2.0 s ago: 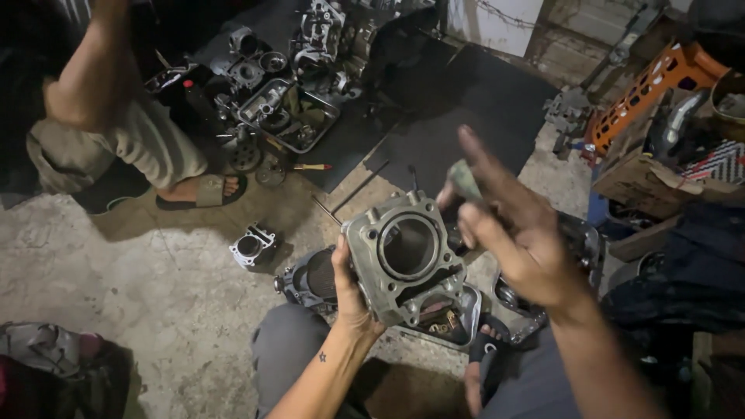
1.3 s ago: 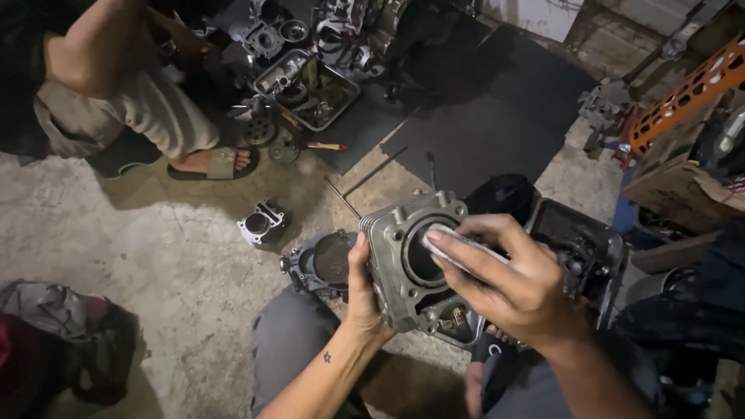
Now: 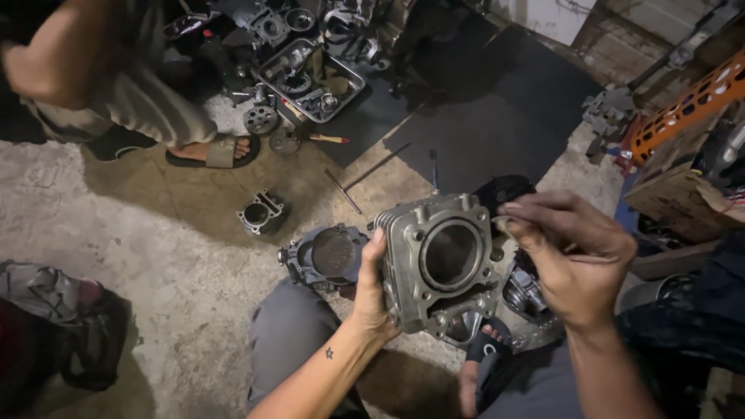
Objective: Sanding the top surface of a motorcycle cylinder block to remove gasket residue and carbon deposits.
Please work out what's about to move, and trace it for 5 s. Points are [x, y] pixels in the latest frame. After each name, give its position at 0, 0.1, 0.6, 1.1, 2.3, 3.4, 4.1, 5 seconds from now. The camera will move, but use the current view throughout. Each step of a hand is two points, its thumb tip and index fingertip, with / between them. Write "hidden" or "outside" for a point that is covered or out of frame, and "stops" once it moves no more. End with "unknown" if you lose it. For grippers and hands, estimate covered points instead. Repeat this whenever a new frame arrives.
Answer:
folded blue-green sandpaper: [512, 226] [508, 230] [479, 260] [476, 260] [477, 255] [477, 263] stops
left hand: [379, 237]/[420, 226] [380, 236]/[420, 224] [387, 234]/[424, 229] [394, 235]/[424, 233] [396, 236]/[425, 237] [396, 235]/[425, 242] [399, 224]/[425, 245] [401, 232]/[416, 235]
right hand: [510, 227]/[518, 213] [498, 234]/[504, 219] [443, 264]/[447, 244] [444, 274]/[448, 256] [448, 272]/[455, 249] [448, 276]/[455, 256] [444, 271]/[449, 250] [444, 274]/[448, 252]

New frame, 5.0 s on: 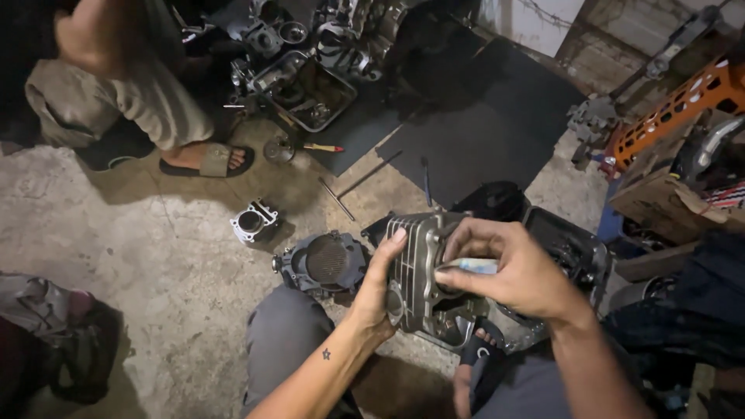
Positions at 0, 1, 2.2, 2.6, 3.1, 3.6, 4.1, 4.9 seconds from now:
folded blue-green sandpaper: [471, 265] [471, 258] [473, 254] [474, 263] [476, 258] [480, 250] [478, 247] [487, 241]
left hand: [398, 235]/[412, 238] [394, 229]/[419, 245] [395, 230]/[422, 249] [394, 232]/[423, 252] [397, 232]/[425, 250] [400, 234]/[424, 250] [397, 230]/[427, 246] [401, 231]/[428, 243]
right hand: [440, 273]/[444, 253] [435, 270]/[439, 253] [442, 267]/[451, 250] [439, 274]/[448, 256] [444, 274]/[452, 256] [450, 270]/[458, 249] [447, 261]/[458, 243] [457, 249]/[472, 236]

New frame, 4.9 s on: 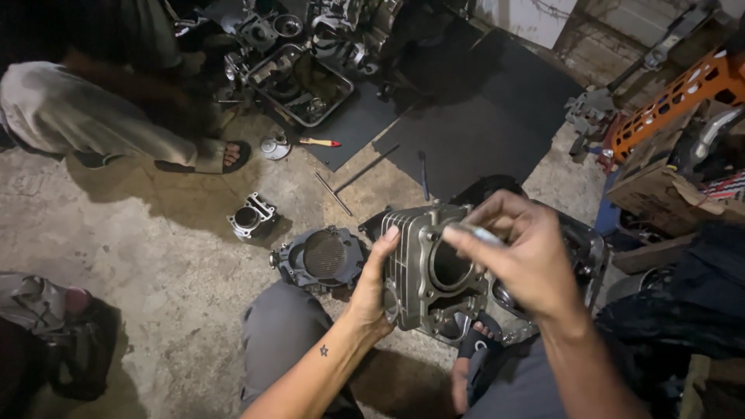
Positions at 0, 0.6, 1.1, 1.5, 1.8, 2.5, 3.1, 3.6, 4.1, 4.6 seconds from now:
folded blue-green sandpaper: [480, 234] [471, 247] [467, 247] [479, 233] [474, 242] [477, 228] [471, 243] [478, 240] [481, 236] [486, 232]
left hand: [394, 225]/[422, 237] [390, 223]/[420, 235] [388, 224]/[417, 234] [389, 227]/[413, 230] [394, 233]/[401, 225] [389, 234]/[394, 220] [392, 234]/[414, 220] [391, 237]/[409, 222] stops

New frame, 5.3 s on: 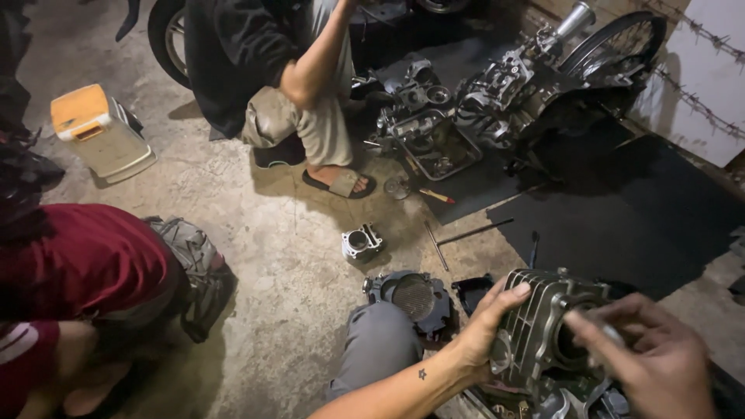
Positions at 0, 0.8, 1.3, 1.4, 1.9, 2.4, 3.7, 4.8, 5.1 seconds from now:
gray finned cylinder block: [547, 333] [550, 332] [548, 333] [547, 333] [549, 334] [549, 328] [537, 311] [521, 295] [520, 292]
folded blue-green sandpaper: [605, 329] [615, 325] [612, 324] [615, 323] [615, 325] [636, 310] [622, 319] [576, 282] [575, 279]
left hand: [526, 290]/[540, 287] [524, 290]/[538, 285] [523, 289]/[538, 287] [524, 290]/[538, 289] [524, 291]/[539, 288] [510, 277]/[540, 288] [476, 269]/[520, 269] [464, 262]/[507, 260] [463, 260]/[508, 251]
right hand: [583, 329]/[597, 330] [587, 324]/[600, 328] [584, 324]/[598, 327] [586, 324]/[600, 326] [586, 327]/[600, 328] [628, 313]/[644, 313] [617, 317]/[636, 305] [554, 283]/[565, 270] [552, 278]/[564, 266]

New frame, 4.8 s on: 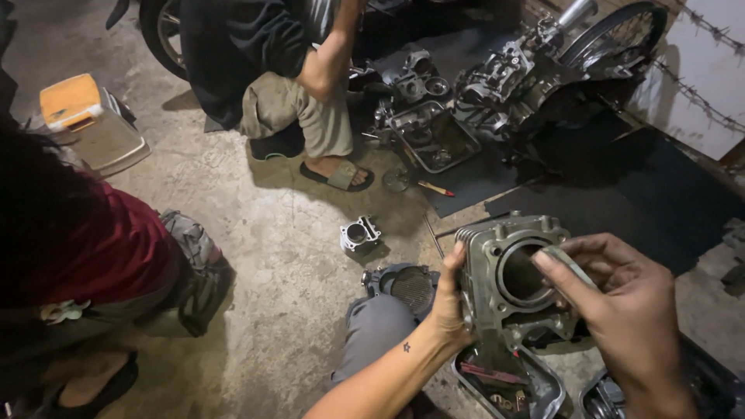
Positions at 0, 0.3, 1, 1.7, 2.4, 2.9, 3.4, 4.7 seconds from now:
folded blue-green sandpaper: [569, 267] [568, 263] [567, 265] [571, 266] [567, 270] [566, 271] [563, 274] [582, 283]
left hand: [460, 248]/[503, 246] [459, 245]/[504, 238] [457, 248]/[504, 244] [468, 248]/[513, 246] [473, 249]/[510, 254] [476, 251]/[511, 258] [476, 251]/[510, 259] [456, 245]/[496, 241]
right hand: [548, 267]/[558, 255] [546, 262]/[558, 251] [537, 258]/[550, 249] [543, 261]/[556, 254] [537, 269]/[551, 260] [536, 272]/[550, 262] [532, 273]/[544, 263] [561, 287]/[555, 253]

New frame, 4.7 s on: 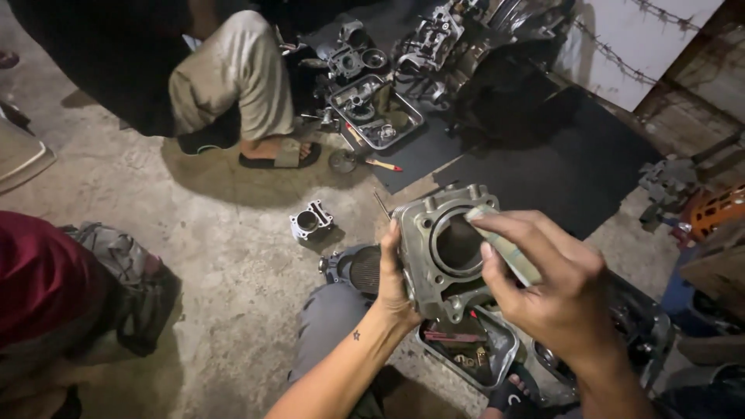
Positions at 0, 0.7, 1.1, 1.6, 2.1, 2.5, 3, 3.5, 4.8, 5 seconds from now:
gray finned cylinder block: [448, 253] [459, 262] [462, 264] [463, 266] [465, 265] [466, 266] [469, 265] [469, 265] [460, 262] [460, 265]
folded blue-green sandpaper: [508, 249] [508, 246] [508, 247] [507, 246] [509, 247] [500, 256] [536, 236] [524, 249] [504, 274] [505, 273]
left hand: [393, 226]/[434, 215] [409, 234]/[449, 230] [415, 235]/[449, 229] [416, 234]/[446, 229] [418, 233]/[447, 228] [418, 233]/[447, 228] [416, 232]/[450, 228] [413, 230]/[445, 224] [420, 231]/[449, 233] [423, 232]/[450, 239]
right hand: [490, 256]/[479, 223] [489, 261]/[481, 232] [482, 255]/[474, 235] [481, 256]/[473, 234] [484, 256]/[475, 234] [484, 256]/[476, 234] [526, 250]/[529, 226] [522, 256]/[529, 242] [467, 274]/[473, 264] [467, 274]/[473, 265]

